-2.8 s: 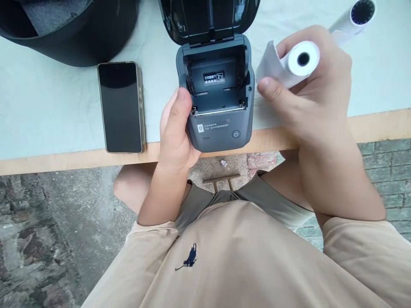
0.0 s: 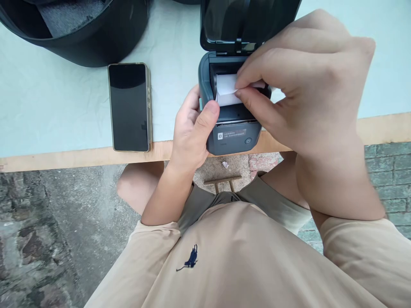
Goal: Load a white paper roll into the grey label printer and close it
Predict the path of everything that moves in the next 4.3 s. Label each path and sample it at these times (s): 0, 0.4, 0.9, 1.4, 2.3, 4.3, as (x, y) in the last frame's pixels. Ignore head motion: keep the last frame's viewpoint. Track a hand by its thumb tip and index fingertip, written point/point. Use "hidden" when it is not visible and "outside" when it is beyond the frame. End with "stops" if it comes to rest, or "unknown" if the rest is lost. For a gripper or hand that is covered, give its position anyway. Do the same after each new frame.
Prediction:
grey label printer: (231, 103) (221, 97) (222, 96) (232, 100) (231, 102) (240, 105)
thin white paper roll with wide black core: (236, 87) (226, 95) (225, 99) (236, 107) (236, 139) (242, 100)
left hand: (209, 99)/(223, 84) (212, 96)/(213, 84) (219, 110)/(212, 83) (233, 119)/(221, 85) (220, 105)/(221, 87) (209, 86)/(233, 74)
right hand: (246, 83)/(244, 94) (236, 114)/(235, 117) (240, 119)/(235, 102) (279, 46)/outside (250, 120)/(240, 79) (256, 97)/(251, 83)

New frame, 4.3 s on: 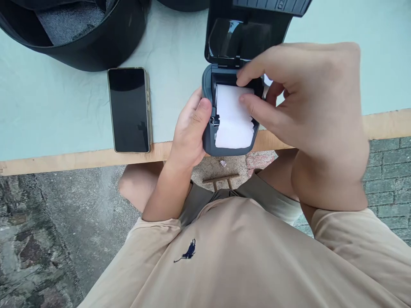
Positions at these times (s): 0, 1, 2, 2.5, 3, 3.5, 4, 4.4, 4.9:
grey label printer: (232, 108) (228, 109) (222, 101) (225, 101) (225, 102) (231, 104) (229, 107) (227, 104) (226, 104)
thick white paper roll with small core: (260, 84) (260, 84) (260, 84) (260, 84) (292, 84) (242, 86) (234, 97) (230, 101) (228, 105)
thin white paper roll with wide black core: (234, 103) hidden (289, 74) stops
left hand: (204, 91)/(226, 80) (192, 84)/(220, 84) (187, 81)/(208, 60) (190, 79)/(213, 63) (191, 84)/(214, 65) (203, 100)/(220, 79) (205, 96)/(218, 83) (223, 116)/(215, 83) (224, 120)/(212, 84)

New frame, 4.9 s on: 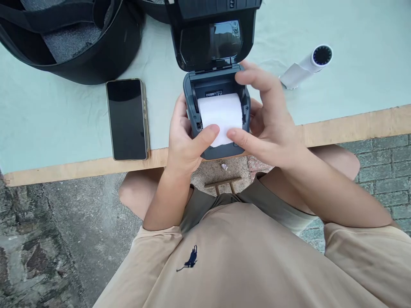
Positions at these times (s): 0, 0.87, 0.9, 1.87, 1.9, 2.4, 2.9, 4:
grey label printer: (218, 111) (221, 110) (221, 110) (223, 115) (223, 115) (223, 113) (226, 116) (220, 110)
thick white paper roll with small core: (220, 112) (224, 114) (225, 127) (228, 145) (228, 146) (227, 145) (228, 112) (277, 73)
left hand: (216, 127)/(204, 92) (224, 132)/(208, 95) (224, 133)/(208, 97) (184, 105)/(213, 94) (181, 104)/(212, 95) (179, 108)/(203, 98) (194, 104)/(218, 88) (187, 96)/(211, 88)
right hand: (229, 137)/(234, 82) (271, 86)/outside (273, 88)/outside (245, 123)/(238, 67) (247, 120)/(238, 66) (241, 140)/(242, 53) unknown

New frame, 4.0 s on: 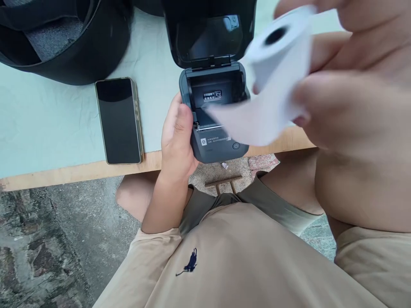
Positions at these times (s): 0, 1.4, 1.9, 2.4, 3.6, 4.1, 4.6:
thick white paper roll with small core: (279, 68) (257, 83) stops
thin white paper roll with wide black core: hidden (310, 60) (326, 53) hidden (215, 113) (214, 112) (219, 116)
left hand: (177, 97)/(204, 87) (170, 99)/(202, 83) (171, 97)/(195, 76) (182, 101)/(208, 89) (203, 125)/(202, 95) (210, 146)/(193, 89) (215, 138)/(196, 84)
right hand: (290, 59)/(284, 41) (290, 84)/(306, 31) (330, 43)/(330, 13) unknown

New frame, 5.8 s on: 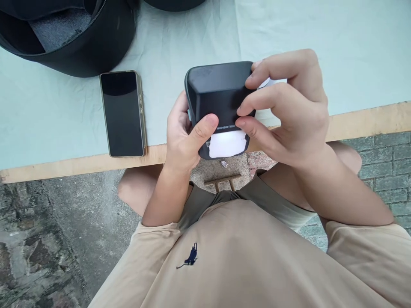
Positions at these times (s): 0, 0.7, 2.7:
thin white paper roll with wide black core: (227, 142) (222, 140) (346, 36)
left hand: (210, 117)/(212, 88) (172, 86)/(210, 83) (170, 83)/(216, 87)
right hand: (245, 122)/(243, 113) (242, 130)/(238, 86) (360, 34)/(346, 15)

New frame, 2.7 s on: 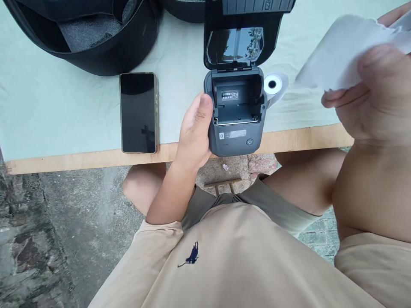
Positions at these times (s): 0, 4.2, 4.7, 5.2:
grey label printer: (235, 111) (222, 111) (222, 111) (222, 115)
thin white paper roll with wide black core: (353, 53) (328, 69) stops

